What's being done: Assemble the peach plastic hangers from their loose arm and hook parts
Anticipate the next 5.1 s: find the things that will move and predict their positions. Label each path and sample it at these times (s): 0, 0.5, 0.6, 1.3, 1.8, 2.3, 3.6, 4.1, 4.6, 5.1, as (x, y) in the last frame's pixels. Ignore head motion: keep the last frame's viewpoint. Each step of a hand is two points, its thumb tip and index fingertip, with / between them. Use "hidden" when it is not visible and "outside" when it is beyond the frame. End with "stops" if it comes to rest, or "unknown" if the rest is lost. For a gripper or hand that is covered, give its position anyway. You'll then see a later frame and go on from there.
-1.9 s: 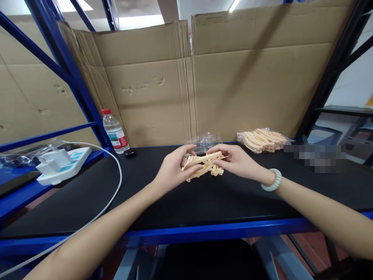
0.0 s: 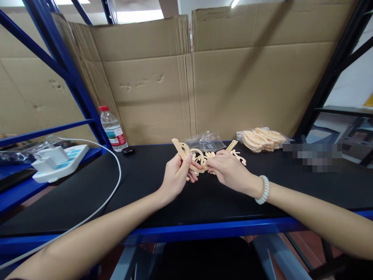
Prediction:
peach plastic hanger arm: (228, 149) (229, 149) (233, 149) (225, 160) (219, 165) hidden hidden hidden hidden hidden
peach plastic hanger arm: (182, 154) (181, 153) (175, 154) (172, 151) (172, 151) (195, 164) (220, 167) (227, 181) (227, 178) (237, 144)
peach plastic hanger arm: (185, 147) (183, 146) (174, 144) (170, 141) (172, 142) (199, 157) (194, 162) (186, 167) (178, 173) (169, 179)
peach plastic hanger hook: (196, 152) (194, 151) (186, 148) (182, 144) (184, 145) (208, 173) (199, 202) (183, 215) (165, 232) (158, 203)
left hand: (194, 154)/(194, 162) (189, 152)/(189, 160) (183, 148)/(183, 157) (178, 146)/(178, 152) (179, 146)/(180, 152) (204, 163)/(202, 169) (198, 166)/(201, 155) (198, 175)/(201, 175) (203, 171)/(201, 175) (186, 151)/(187, 160)
right hand: (213, 166)/(212, 174) (215, 166)/(211, 175) (216, 163)/(214, 171) (217, 165)/(213, 166) (213, 169)/(207, 171) (206, 165)/(201, 156) (212, 158)/(205, 156) (207, 174)/(209, 183) (210, 174)/(210, 179) (232, 138)/(230, 142)

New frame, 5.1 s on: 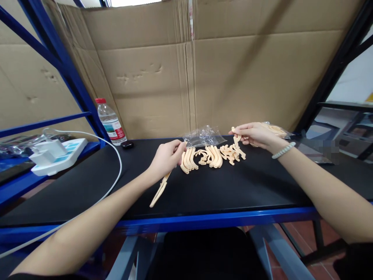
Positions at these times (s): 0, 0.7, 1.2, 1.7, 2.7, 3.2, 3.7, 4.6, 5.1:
peach plastic hanger arm: (168, 173) (181, 159) (180, 150) (182, 148) (176, 149) (167, 141) (178, 166) (180, 163) (180, 163)
peach plastic hanger hook: (157, 195) (208, 177) (214, 145) (218, 139) (207, 162) (220, 141) (210, 150) hidden hidden
left hand: (186, 145)/(186, 154) (181, 140)/(181, 148) (175, 135)/(174, 139) (181, 141)/(171, 136) (192, 166)/(196, 173) (181, 158)/(179, 158) (169, 164)/(179, 169) (179, 160)/(181, 164) (182, 160)/(182, 163)
right hand: (232, 131)/(230, 136) (235, 130)/(235, 129) (227, 141)/(219, 139) (210, 155)/(208, 152) (205, 170)/(205, 167) (221, 134)/(216, 140) (213, 149)/(209, 153) (296, 121)/(287, 125) (312, 122)/(306, 118)

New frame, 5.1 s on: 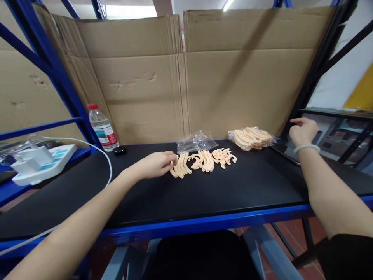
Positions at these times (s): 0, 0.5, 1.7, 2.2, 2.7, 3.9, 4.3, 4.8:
left hand: (175, 165)/(175, 168) (194, 179)/(190, 160) (190, 170)/(190, 166) (191, 173)/(193, 169) (191, 174)/(193, 169) (164, 155)/(169, 154) (164, 158)/(170, 157) (153, 188)/(158, 181)
right hand: (295, 127)/(290, 123) (205, 164)/(198, 158) (207, 165)/(204, 166) (205, 166)/(204, 168) (203, 169)/(205, 169) (235, 133)/(235, 139) (243, 130)/(243, 132) (291, 132)/(285, 133)

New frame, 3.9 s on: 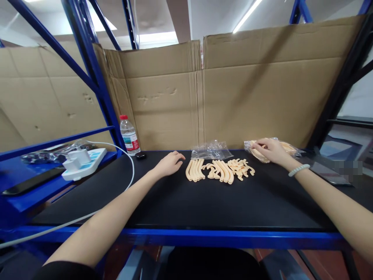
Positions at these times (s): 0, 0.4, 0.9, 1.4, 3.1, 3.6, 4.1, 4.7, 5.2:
left hand: (181, 162)/(185, 161) (181, 165)/(186, 164) (171, 192)/(176, 186) (172, 194)/(174, 188) (171, 195)/(174, 189) (171, 194)/(174, 190) (171, 194)/(175, 191) (193, 190)/(198, 185) (191, 171)/(195, 168)
right hand: (252, 144)/(253, 150) (262, 141)/(261, 142) (320, 144)/(312, 145) (312, 155)/(305, 159) (338, 164)/(326, 155) (337, 163)/(330, 157) (358, 143)/(353, 136) (235, 151)/(231, 152) (239, 157)/(235, 158)

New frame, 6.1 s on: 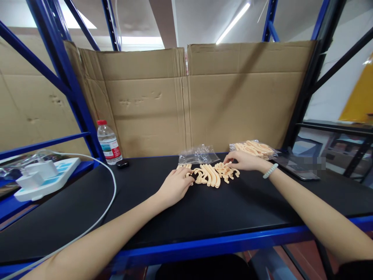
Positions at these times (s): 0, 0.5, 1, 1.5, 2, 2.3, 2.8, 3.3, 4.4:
peach plastic hanger arm: hidden hidden hidden hidden (186, 167) (186, 168) (182, 164) (183, 157) (174, 172)
peach plastic hanger hook: hidden hidden hidden (203, 169) (205, 159) (206, 160) (208, 155) (205, 157) (210, 162)
left hand: (191, 182)/(194, 183) (192, 182)/(195, 180) (192, 183)/(194, 182) (190, 181)/(194, 183) (182, 173)/(189, 172) (178, 166)/(184, 168) (176, 160)/(176, 163) (174, 164)/(174, 159) (197, 183)/(191, 179)
right hand: (229, 164)/(225, 165) (220, 166)/(217, 168) (202, 183)/(209, 181) (205, 174)/(210, 175) (207, 172)/(213, 171) (209, 170)/(214, 171) (210, 171)/(215, 170) (211, 170)/(217, 168) (204, 181)/(204, 178)

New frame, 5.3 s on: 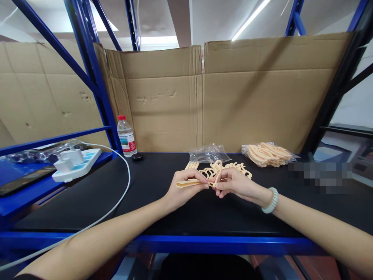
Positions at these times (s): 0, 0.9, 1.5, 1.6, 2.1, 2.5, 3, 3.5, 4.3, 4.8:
peach plastic hanger arm: (191, 183) (190, 174) (189, 173) (190, 174) (192, 169) (187, 171) (179, 166) stops
peach plastic hanger hook: (218, 170) (224, 172) (224, 176) (224, 176) (224, 174) (202, 166) (197, 157) (202, 155) stops
peach plastic hanger arm: hidden hidden hidden hidden hidden hidden hidden (232, 167) (228, 165) (232, 153)
left hand: (210, 186)/(207, 184) (211, 185)/(205, 181) (210, 182)/(203, 180) (210, 183)/(204, 181) (211, 184)/(206, 179) (212, 185)/(204, 182) (206, 175)/(200, 175) (206, 176)/(201, 174) (207, 176)/(202, 174) (208, 178)/(205, 172)
right hand: (212, 187)/(216, 187) (212, 185)/(212, 184) (209, 185)/(211, 185) (209, 186)/(212, 186) (211, 188)/(214, 183) (217, 167)/(218, 170) (232, 163)/(234, 167) (228, 168)/(243, 175) (232, 168)/(239, 175) (221, 171)/(217, 167)

